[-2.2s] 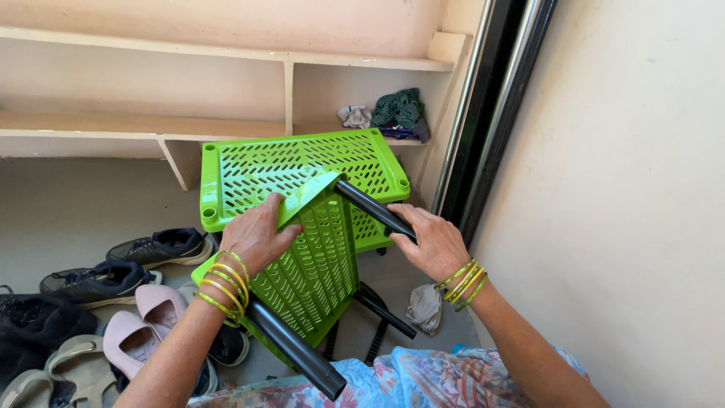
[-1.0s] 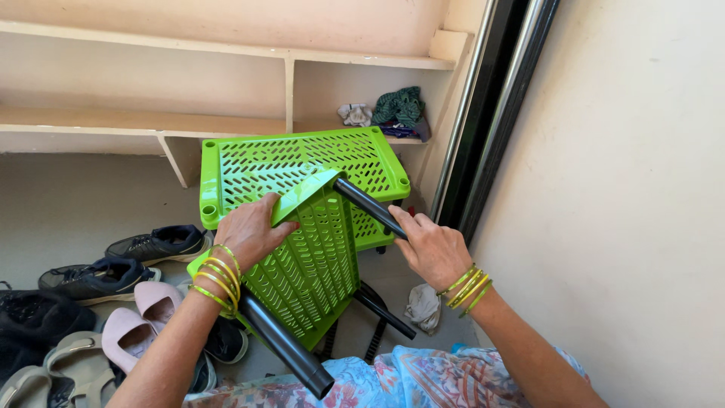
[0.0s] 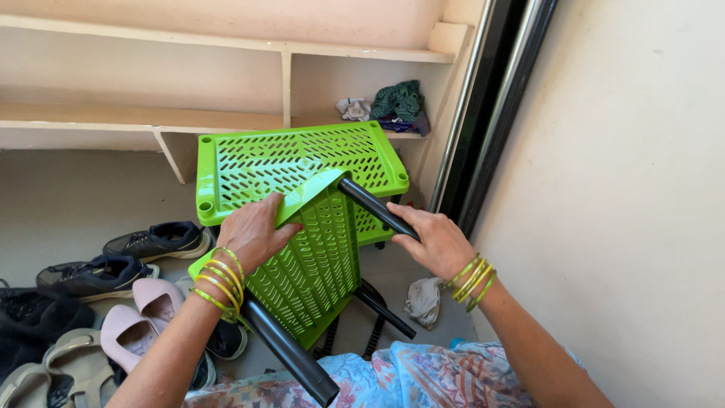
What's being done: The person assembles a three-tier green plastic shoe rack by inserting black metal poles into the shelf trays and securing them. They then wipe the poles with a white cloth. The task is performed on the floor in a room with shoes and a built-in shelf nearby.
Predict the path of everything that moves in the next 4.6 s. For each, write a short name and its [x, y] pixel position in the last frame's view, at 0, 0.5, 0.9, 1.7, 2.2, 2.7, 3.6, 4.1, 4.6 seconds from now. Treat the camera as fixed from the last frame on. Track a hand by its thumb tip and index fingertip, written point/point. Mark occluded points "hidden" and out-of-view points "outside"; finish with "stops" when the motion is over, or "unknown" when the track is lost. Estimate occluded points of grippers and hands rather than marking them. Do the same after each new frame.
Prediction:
green perforated shelf tray with black legs: [299, 264] [299, 265] [295, 264] [295, 266] [303, 273] [311, 280] [351, 271] [365, 268] [367, 257]
black pole: [383, 212] [383, 211] [376, 213] [378, 218] [399, 246] [412, 273] [468, 228] [485, 235] [479, 218]
left hand: [300, 226]/[275, 212] [298, 226]/[275, 210] [299, 227]/[275, 208] [298, 229]/[274, 211] [303, 231]/[289, 207] [314, 243]/[304, 212] [374, 223]/[367, 179] [358, 221]/[369, 200] [358, 208]/[360, 187]
right hand: [395, 241]/[390, 202] [397, 242]/[391, 199] [399, 246]/[387, 204] [400, 256]/[383, 207] [408, 222]/[387, 201] [363, 273]/[347, 240] [394, 233]/[370, 218] [420, 226]/[391, 224] [315, 329]/[332, 274]

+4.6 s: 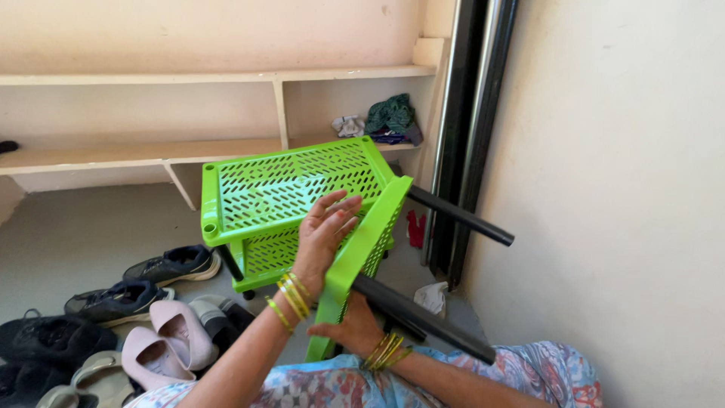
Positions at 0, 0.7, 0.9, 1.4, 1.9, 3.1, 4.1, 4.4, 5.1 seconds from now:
green perforated shelf tray with black legs: [357, 261] [381, 256] [370, 256] [345, 205] [323, 154] [299, 114] stops
black pole: [460, 215] [492, 191] hidden hidden hidden hidden hidden hidden hidden
left hand: [341, 214]/[343, 195] [328, 216]/[330, 207] [280, 226]/[277, 220] [214, 255]/[204, 254] [157, 194]/[177, 190] [167, 126]/[179, 122] [165, 117]/[175, 113] [167, 119]/[176, 116] [163, 153]/[168, 150]
right hand: [311, 332]/[325, 279] [394, 254]/[403, 227] [409, 243]/[413, 210] [424, 192]/[428, 153] [427, 135]/[429, 109] [385, 118]/[387, 102] [381, 117]/[379, 111] [382, 115]/[377, 112] [380, 117]/[362, 124]

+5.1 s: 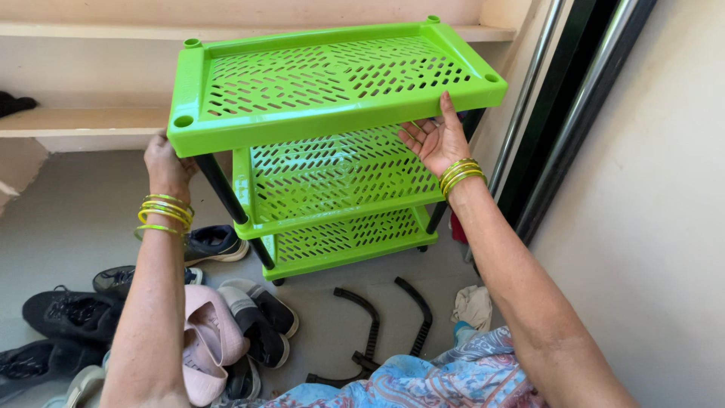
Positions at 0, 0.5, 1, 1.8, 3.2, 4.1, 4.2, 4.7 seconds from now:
green perforated shelf tray with black legs: [336, 82] [333, 79] [319, 88] [316, 89] [334, 86] [362, 80] stops
two-tier green rack base: [340, 195] [340, 195] [340, 195] [338, 190] [340, 201] [353, 197] [357, 196] [363, 198]
left hand: [177, 134]/[182, 129] [229, 226]/[214, 217] [374, 227]/[373, 225] [435, 194]/[420, 176] [223, 235]/[221, 228] [272, 218]/[259, 214] [271, 216]/[259, 210] [276, 223]/[255, 210]
right hand: [448, 94]/[418, 102] [443, 141]/[437, 146] [448, 160]/[463, 135] [448, 170]/[453, 152] [408, 255]/[413, 229] [337, 250]/[316, 220] [336, 250]/[317, 220] [295, 232]/[295, 201]

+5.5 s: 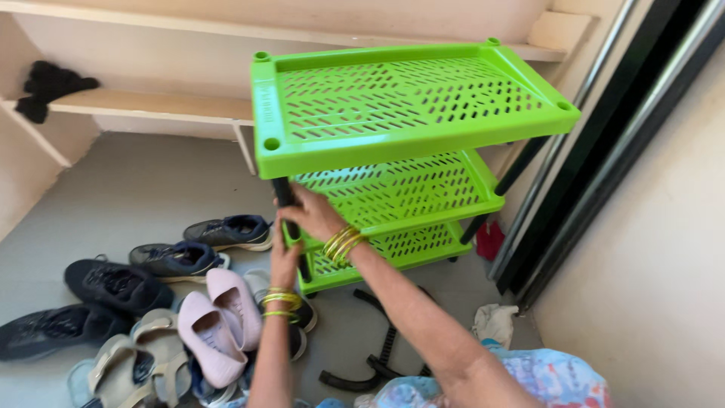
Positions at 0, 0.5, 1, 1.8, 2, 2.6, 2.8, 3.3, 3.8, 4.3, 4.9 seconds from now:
green perforated shelf tray with black legs: [408, 100] [384, 107] [394, 106] [392, 115] [393, 109] [415, 117] [407, 112] [399, 105] [400, 109] [391, 98] [394, 100]
two-tier green rack base: [394, 210] [377, 203] [385, 198] [339, 182] stops
left hand: [301, 239]/[282, 220] [255, 151]/[254, 144] [256, 156]/[255, 151] [259, 147]/[257, 146] [248, 158]/[246, 159] [266, 159]/[267, 158] [265, 157]/[267, 154] [247, 155]/[249, 154] [261, 163]/[262, 162] [234, 153]/[237, 151] [238, 155]/[242, 154]
right hand: [282, 213]/[280, 196] [306, 233]/[302, 224] [311, 227]/[308, 216] [225, 71]/[233, 48] [229, 61]/[244, 57] [198, 60]/[209, 38] [203, 72]/[212, 42] [225, 85]/[232, 68] [217, 81]/[222, 65] [215, 80]/[220, 67] [222, 85]/[231, 78]

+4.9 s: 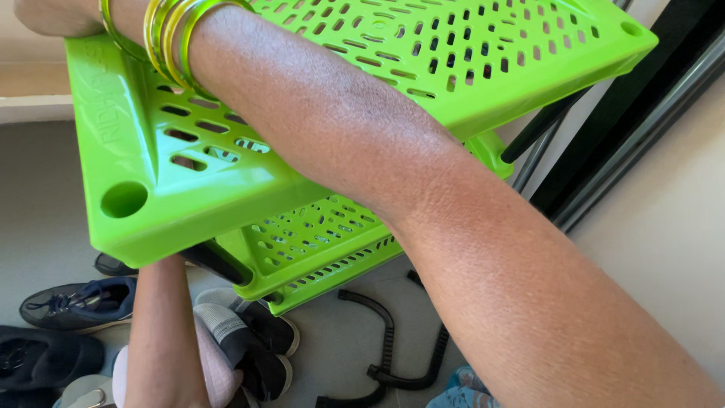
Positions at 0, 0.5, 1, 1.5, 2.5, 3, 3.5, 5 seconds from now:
green perforated shelf tray with black legs: [368, 48] [373, 47] [373, 56] [377, 55] [370, 50] [364, 48] [357, 46] [336, 71]
two-tier green rack base: [317, 240] [317, 240] [317, 240] [317, 240] [317, 240] [317, 240] [317, 240] [356, 213]
right hand: [93, 50]/[107, 36] [126, 55]/[143, 48] [79, 42]/[98, 41] [93, 38]/[110, 38] [78, 70]/[103, 60] unknown

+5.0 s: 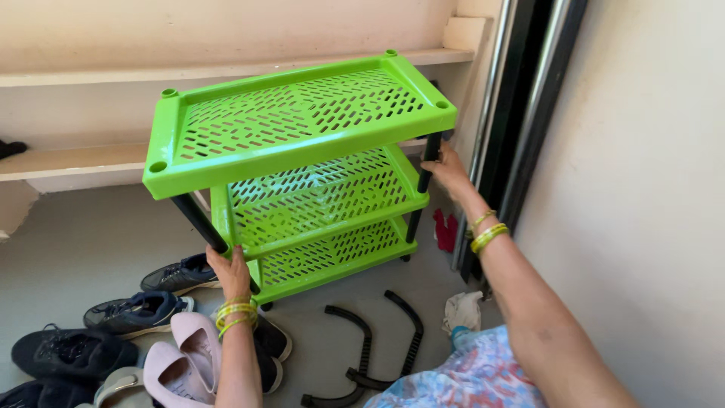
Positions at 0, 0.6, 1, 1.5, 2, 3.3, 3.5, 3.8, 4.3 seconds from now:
green perforated shelf tray with black legs: [304, 119] [282, 131] [295, 112] [274, 130] [291, 136] [282, 133] stops
two-tier green rack base: [321, 215] [305, 227] [300, 217] [276, 231] [279, 241] [285, 235] stops
left hand: [236, 247]/[212, 240] [260, 217]/[210, 219] [376, 205]/[356, 183] [404, 193]/[381, 169] [401, 198]/[378, 169] [402, 191]/[382, 162] stops
right hand: [423, 164]/[426, 148] [415, 206]/[413, 194] [413, 197]/[411, 187] [402, 140]/[403, 120] [394, 135]/[399, 127] [390, 145]/[394, 132] stops

